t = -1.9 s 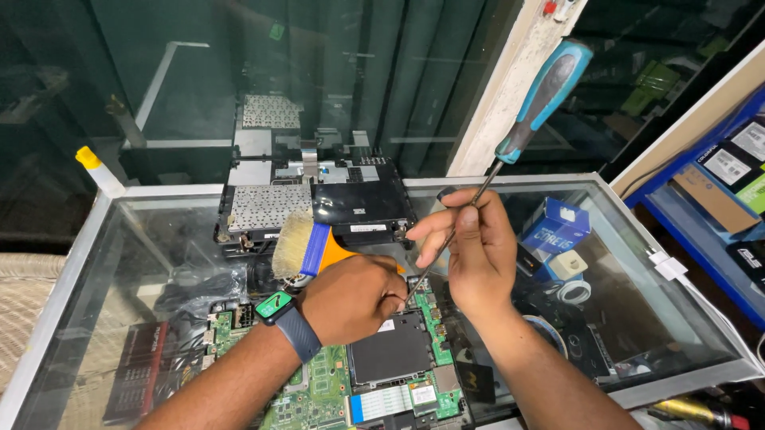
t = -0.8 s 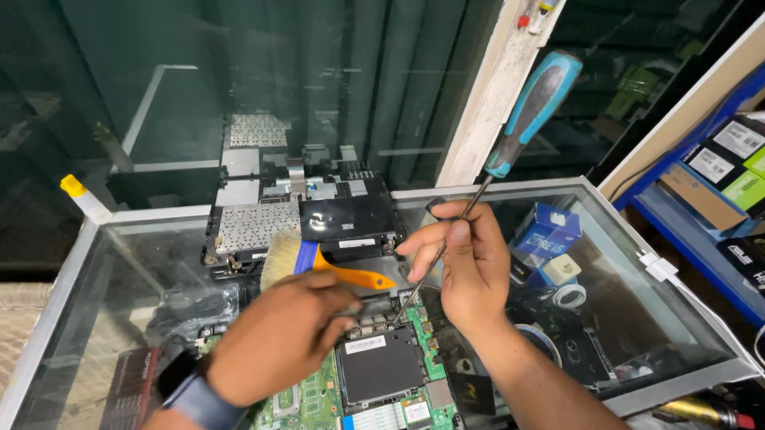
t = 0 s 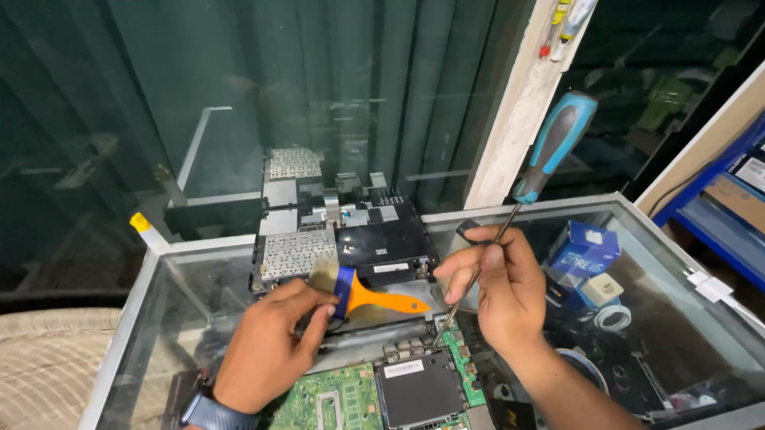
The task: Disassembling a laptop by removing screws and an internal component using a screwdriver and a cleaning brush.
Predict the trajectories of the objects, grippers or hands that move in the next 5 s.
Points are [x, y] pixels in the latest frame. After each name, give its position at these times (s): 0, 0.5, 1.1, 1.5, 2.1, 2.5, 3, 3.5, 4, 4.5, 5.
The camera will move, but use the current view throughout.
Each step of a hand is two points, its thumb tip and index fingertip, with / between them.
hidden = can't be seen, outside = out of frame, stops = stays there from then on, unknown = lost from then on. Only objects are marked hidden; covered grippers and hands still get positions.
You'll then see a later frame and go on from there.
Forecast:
left hand: [327, 308]/[333, 310] [333, 315]/[341, 312] [331, 317]/[340, 317] [329, 314]/[336, 311] [337, 318]/[342, 316] [343, 321]/[345, 324] [345, 322]/[353, 324] stops

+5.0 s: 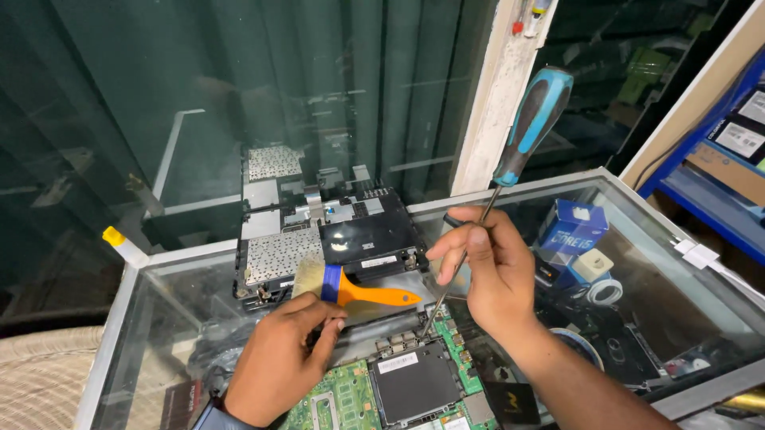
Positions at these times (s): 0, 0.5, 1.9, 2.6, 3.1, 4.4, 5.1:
blue and black screwdriver: [500, 188] [494, 193] [460, 217] [452, 220] [457, 220] [453, 216] [449, 219]
right hand: [478, 232]/[455, 218] [476, 239]/[451, 223] [433, 274]/[423, 246] [430, 273]/[417, 245] [434, 274]/[421, 248] [428, 271]/[411, 268] [426, 275]/[405, 265]

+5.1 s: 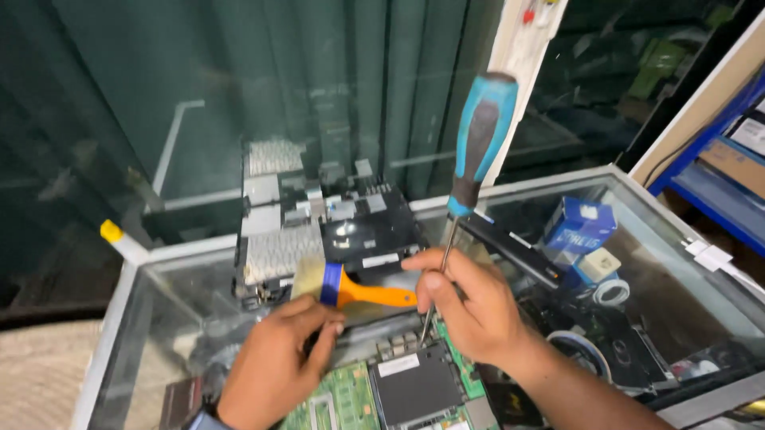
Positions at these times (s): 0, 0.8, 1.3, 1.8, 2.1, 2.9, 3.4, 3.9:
blue and black screwdriver: [457, 217] [489, 193] [496, 192] [454, 193] [482, 236] [519, 249] [544, 267] [554, 262]
right hand: [432, 276]/[410, 265] [447, 263]/[425, 254] [450, 262]/[428, 256] [443, 281]/[416, 286] [461, 323]/[436, 327] [480, 330]/[454, 327] [490, 349]/[461, 339] [495, 344]/[469, 334]

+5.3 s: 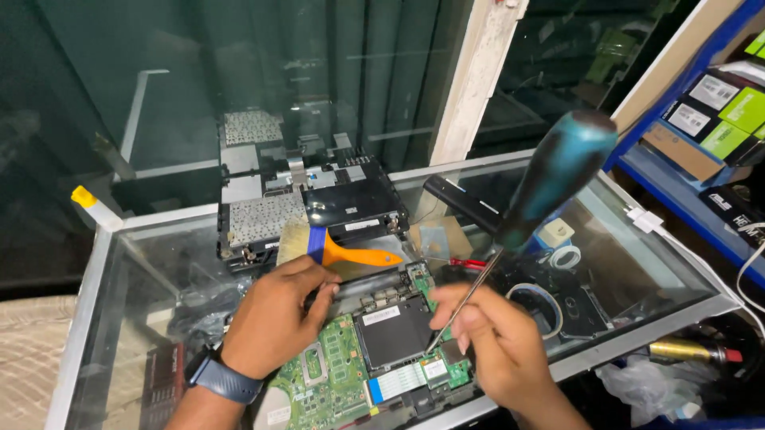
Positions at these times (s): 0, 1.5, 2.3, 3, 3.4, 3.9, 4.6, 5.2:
blue and black screwdriver: [507, 245] [535, 227] [552, 236] [588, 240] [583, 220] [591, 249] [578, 265] [545, 269]
left hand: [331, 287]/[338, 282] [333, 292]/[341, 284] [336, 292]/[344, 285] [343, 302]/[352, 296] [412, 358]/[395, 365] [408, 354]/[419, 352] [316, 296]/[308, 303] [349, 311]/[368, 312]
right hand: [468, 306]/[435, 297] [464, 303]/[452, 265] [456, 298]/[467, 261] [492, 290]/[497, 241] [542, 293]/[528, 245] [553, 317]/[539, 271] [547, 323]/[537, 280] [522, 316]/[509, 281]

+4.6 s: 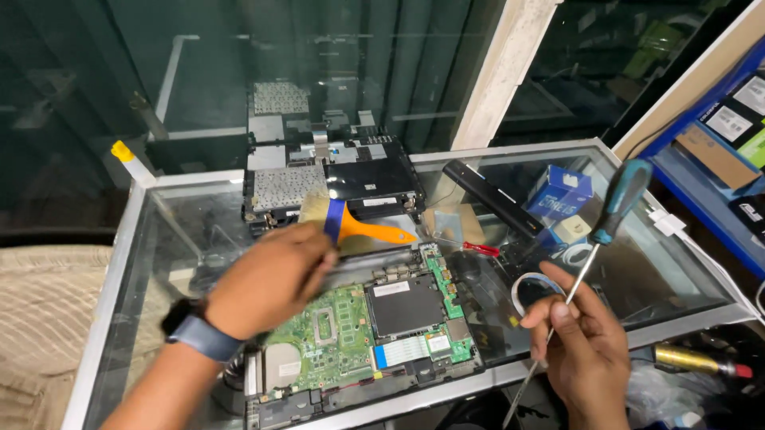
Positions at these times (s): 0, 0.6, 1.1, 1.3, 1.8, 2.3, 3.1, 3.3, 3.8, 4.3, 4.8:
blue and black screwdriver: [593, 253] [559, 256] [550, 253] [548, 254] [548, 255] [548, 250] [542, 250] [541, 249] [537, 249] [519, 249] [518, 250]
black hard drive in metal caddy: [405, 306] [405, 306] [405, 306] [405, 306] [405, 306] [405, 306] [415, 305] [417, 305] [422, 305] [441, 297] [445, 286]
left hand: [334, 261]/[326, 267] [364, 278]/[382, 282] [429, 283]/[446, 299] [423, 287]/[425, 291] [450, 303]/[433, 289] [442, 295]/[437, 290] [426, 302]/[434, 304] [423, 297]/[438, 299] [436, 284]/[453, 286] [429, 285]/[457, 286] [432, 285]/[448, 292]
right hand: [556, 305]/[550, 266] [530, 299]/[521, 266] [526, 296]/[514, 265] [524, 296]/[513, 265] [526, 296]/[516, 265] [525, 295]/[516, 264] [527, 292]/[514, 263] [528, 290]/[513, 264] [525, 290]/[510, 263] [514, 290]/[497, 265] [512, 289]/[496, 266]

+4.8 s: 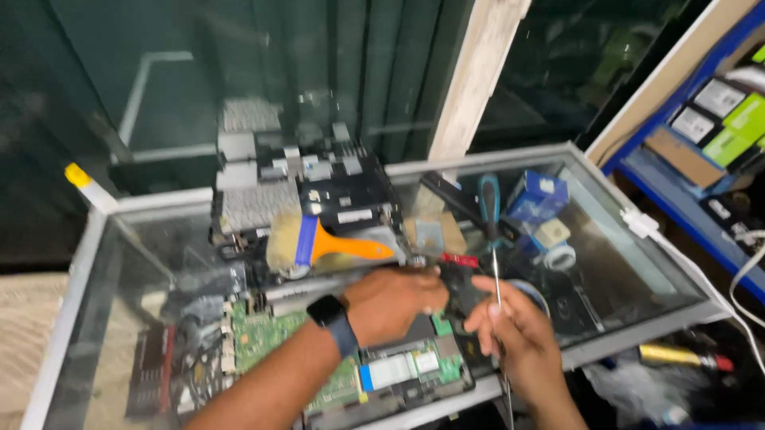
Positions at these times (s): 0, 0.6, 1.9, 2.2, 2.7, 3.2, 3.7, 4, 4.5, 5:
blue and black screwdriver: [496, 264] [468, 268] [524, 263] [525, 263] [529, 262] [526, 256] [519, 258] [520, 265] [543, 255] [560, 261]
black hard drive in metal caddy: [409, 327] [412, 324] [474, 289] [475, 287] [478, 288] [473, 291] [463, 301] [465, 312] [491, 289] [500, 300]
left hand: [411, 304]/[428, 311] [436, 286]/[437, 293] [389, 299]/[393, 303] [382, 288]/[398, 294] [375, 324]/[375, 322] [382, 321]/[389, 303] [422, 308]/[422, 299] [408, 313]/[414, 289] [377, 336]/[376, 321] [377, 341]/[387, 323]
right hand: [492, 305]/[476, 281] [450, 324]/[455, 302] [503, 292]/[505, 288] [504, 292]/[505, 287] [509, 293]/[510, 287] [501, 296]/[503, 298] [489, 305]/[500, 299] [485, 316]/[495, 303] [505, 302]/[519, 309] [519, 310]/[521, 298]

